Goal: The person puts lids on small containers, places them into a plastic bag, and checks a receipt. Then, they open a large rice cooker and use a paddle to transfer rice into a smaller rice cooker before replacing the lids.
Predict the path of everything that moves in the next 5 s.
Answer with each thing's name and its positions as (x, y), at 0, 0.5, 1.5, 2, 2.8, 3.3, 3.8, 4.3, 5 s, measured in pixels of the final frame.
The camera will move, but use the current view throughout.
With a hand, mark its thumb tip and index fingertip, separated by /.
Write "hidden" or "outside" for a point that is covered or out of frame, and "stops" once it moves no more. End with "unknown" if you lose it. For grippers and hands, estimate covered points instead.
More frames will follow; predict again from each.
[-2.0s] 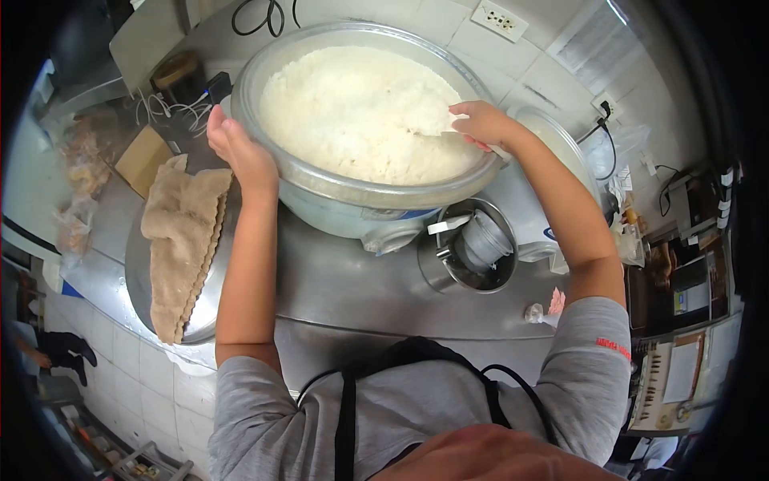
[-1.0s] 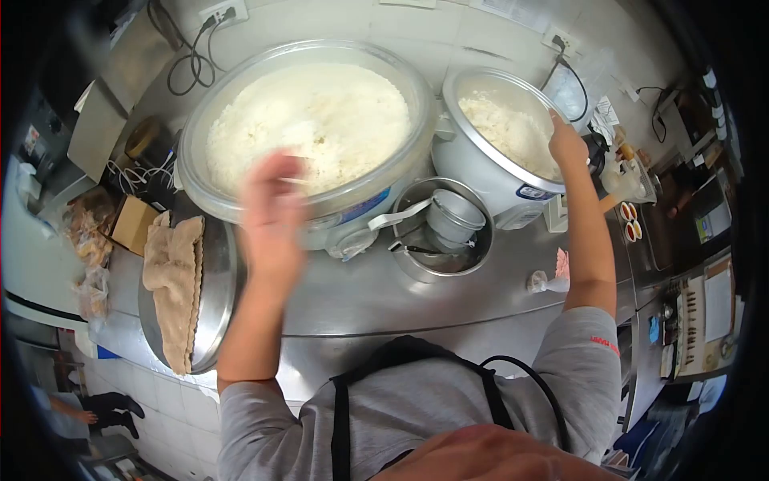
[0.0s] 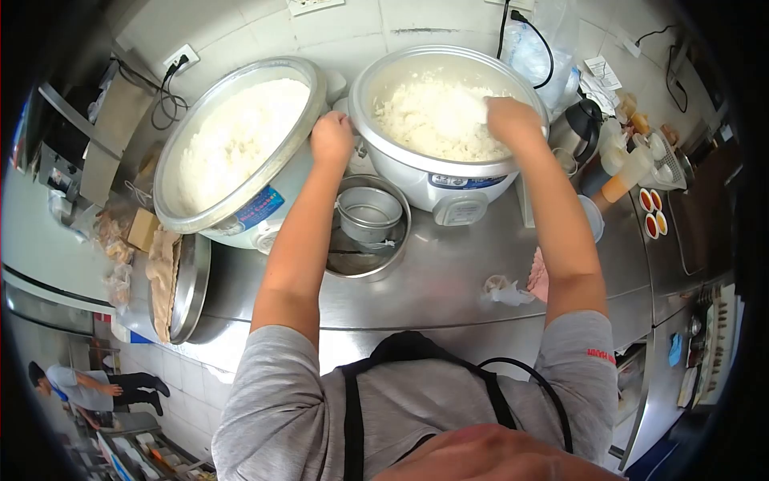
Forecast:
white plastic rice paddle: (473, 111) (479, 106) (284, 90) (248, 124) (211, 192) (219, 130) (456, 71) (451, 78) (454, 96)
left hand: (344, 119)/(342, 118) (396, 108)/(392, 107) (138, 177)/(134, 168) (133, 183)/(131, 174) (133, 185)/(129, 176) (150, 166)/(164, 153) (365, 44)/(386, 56) (335, 65)/(332, 60) (362, 278)/(349, 263)
right hand: (495, 114)/(491, 107) (499, 107)/(499, 107) (290, 93)/(296, 86) (249, 125)/(252, 114) (204, 192)/(211, 189) (219, 131)/(225, 124) (480, 84)/(465, 64) (485, 108)/(473, 83) (477, 129)/(481, 104)

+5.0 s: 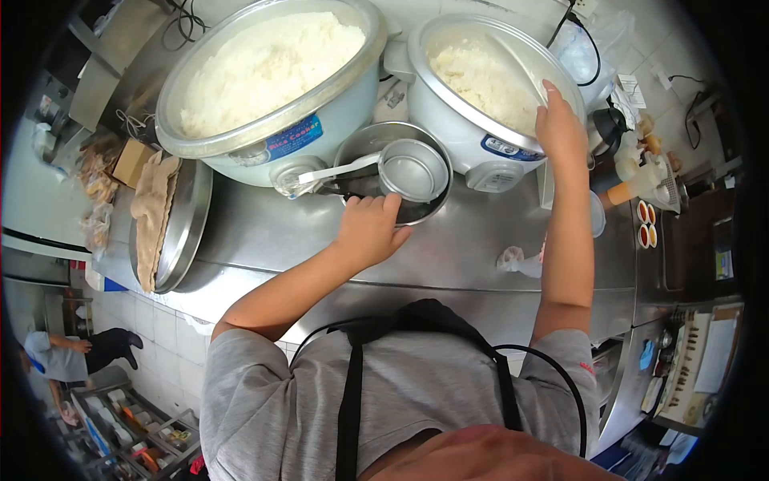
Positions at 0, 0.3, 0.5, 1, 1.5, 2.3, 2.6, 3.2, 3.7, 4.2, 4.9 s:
white plastic rice paddle: (524, 72) (488, 103) (488, 103) (488, 103) (488, 103) (504, 22) outside (315, 14) (303, 46) (293, 14) (277, 1)
steel pot holding utensils: (392, 176) (384, 192) (370, 215) (354, 237) (377, 192) stops
left hand: (405, 229)/(394, 211) (382, 241)/(372, 238) (363, 264)/(353, 262) (347, 284)/(339, 283) (374, 234)/(365, 233) (233, 349)/(237, 348) (201, 312)/(207, 318) (210, 289)/(206, 283) stops
right hand: (543, 108)/(549, 87) (465, 114)/(455, 95) (410, 127)/(402, 117) (382, 160)/(383, 156) (496, 38)/(489, 24) (517, 52)/(527, 49) outside (318, 6)/(325, 3) (296, 40)/(303, 34) (295, 7)/(303, 4) outside

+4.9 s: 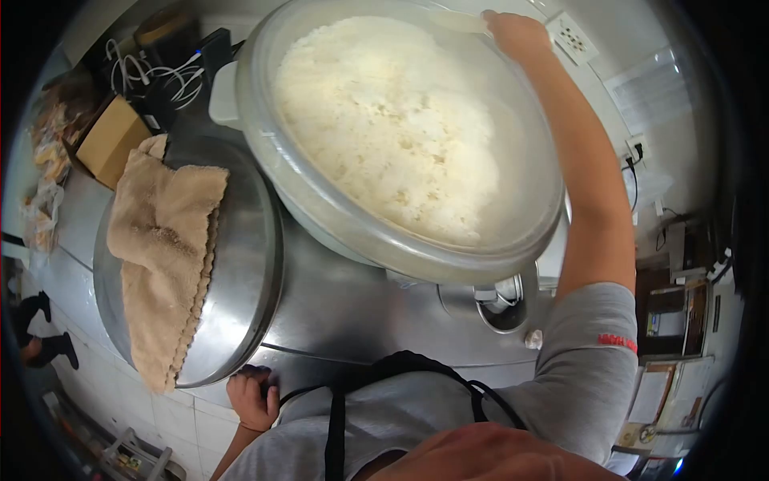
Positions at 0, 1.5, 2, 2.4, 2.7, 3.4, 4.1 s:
white plastic rice paddle: (464, 23) (462, 92) (519, 126) (539, 201) (530, 210) (515, 172) (421, 162)
right hand: (491, 23)/(486, 18) (507, 92)/(504, 87) (543, 117)/(538, 112) (571, 210)/(553, 186) (551, 225)/(533, 187) (594, 161)/(565, 129) (476, 144)/(459, 131)

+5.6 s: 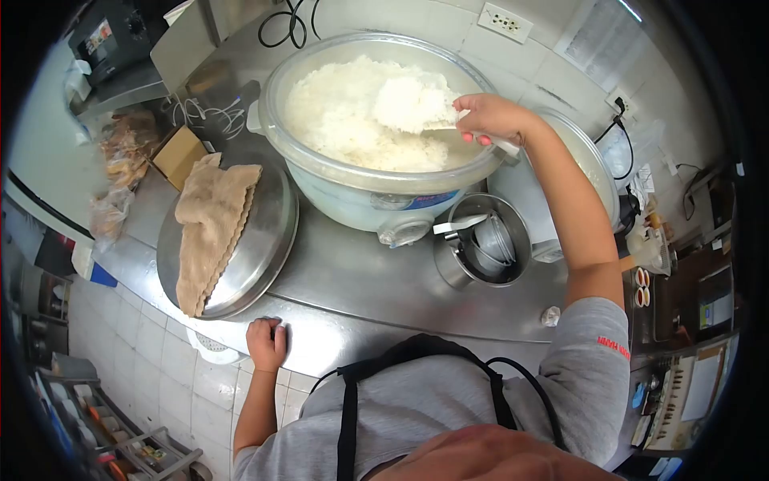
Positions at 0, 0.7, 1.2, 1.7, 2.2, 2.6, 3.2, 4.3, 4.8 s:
white plastic rice paddle: (447, 120) (603, 148) (467, 87) (430, 105) (394, 125) (466, 107) (614, 147) (415, 117) (502, 122)
right hand: (462, 127)/(451, 119) (606, 159)/(601, 146) (510, 108)/(492, 82) (374, 142)/(363, 132) (406, 134)/(402, 113) (469, 112)/(465, 92) (617, 175)/(618, 156) (426, 116)/(424, 116) (508, 122)/(503, 116)

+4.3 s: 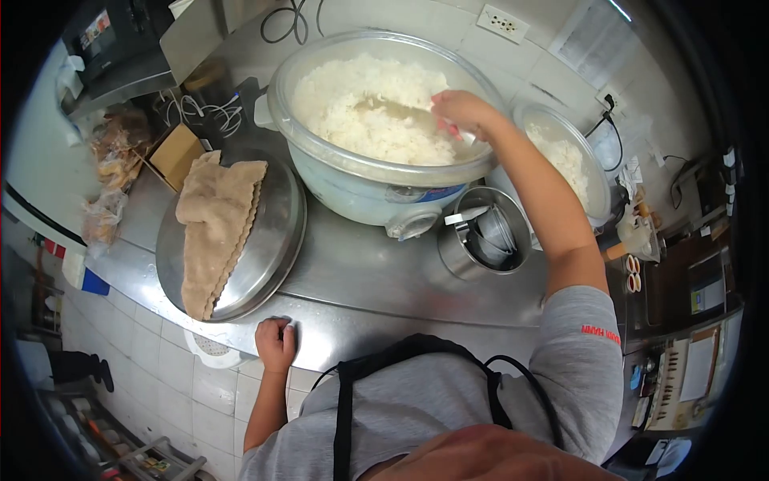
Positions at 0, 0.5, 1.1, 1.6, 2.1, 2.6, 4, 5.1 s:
white plastic rice paddle: (425, 113) (506, 119) (599, 128) (574, 104) (527, 118) (462, 132) (451, 110) (485, 110)
right hand: (436, 113)/(433, 113) (512, 119)/(506, 113) (610, 155)/(605, 137) (588, 129)/(584, 117) (553, 116)/(552, 115) (494, 121)/(488, 120) (464, 115)/(467, 117) (499, 114)/(504, 123)

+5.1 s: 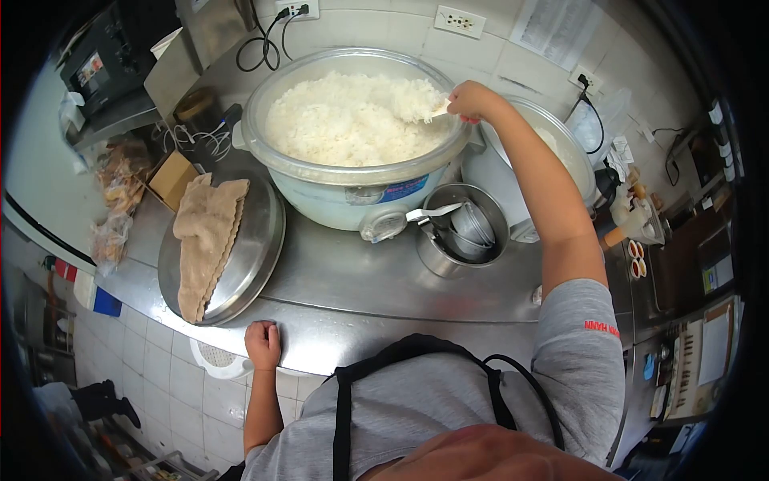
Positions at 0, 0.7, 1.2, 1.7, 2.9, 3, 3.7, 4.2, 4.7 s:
white plastic rice paddle: (437, 107) (458, 85) (567, 143) (550, 105) (354, 123) (364, 122) (500, 89) (577, 141) (551, 109)
left hand: (273, 327)/(271, 330) (273, 327)/(271, 330) (275, 326)/(273, 328) (276, 325)/(274, 328) (263, 294)/(262, 282) (250, 225)/(237, 202) (329, 116)/(320, 106) (362, 103)/(360, 106) (331, 108)/(325, 98)
right hand: (451, 108)/(459, 116) (472, 91)/(471, 96) (579, 145)/(578, 144) (568, 114)/(563, 107) (364, 114)/(366, 116) (376, 113)/(377, 114) (508, 95)/(503, 96) (589, 155)/(585, 152) (571, 123)/(563, 112)

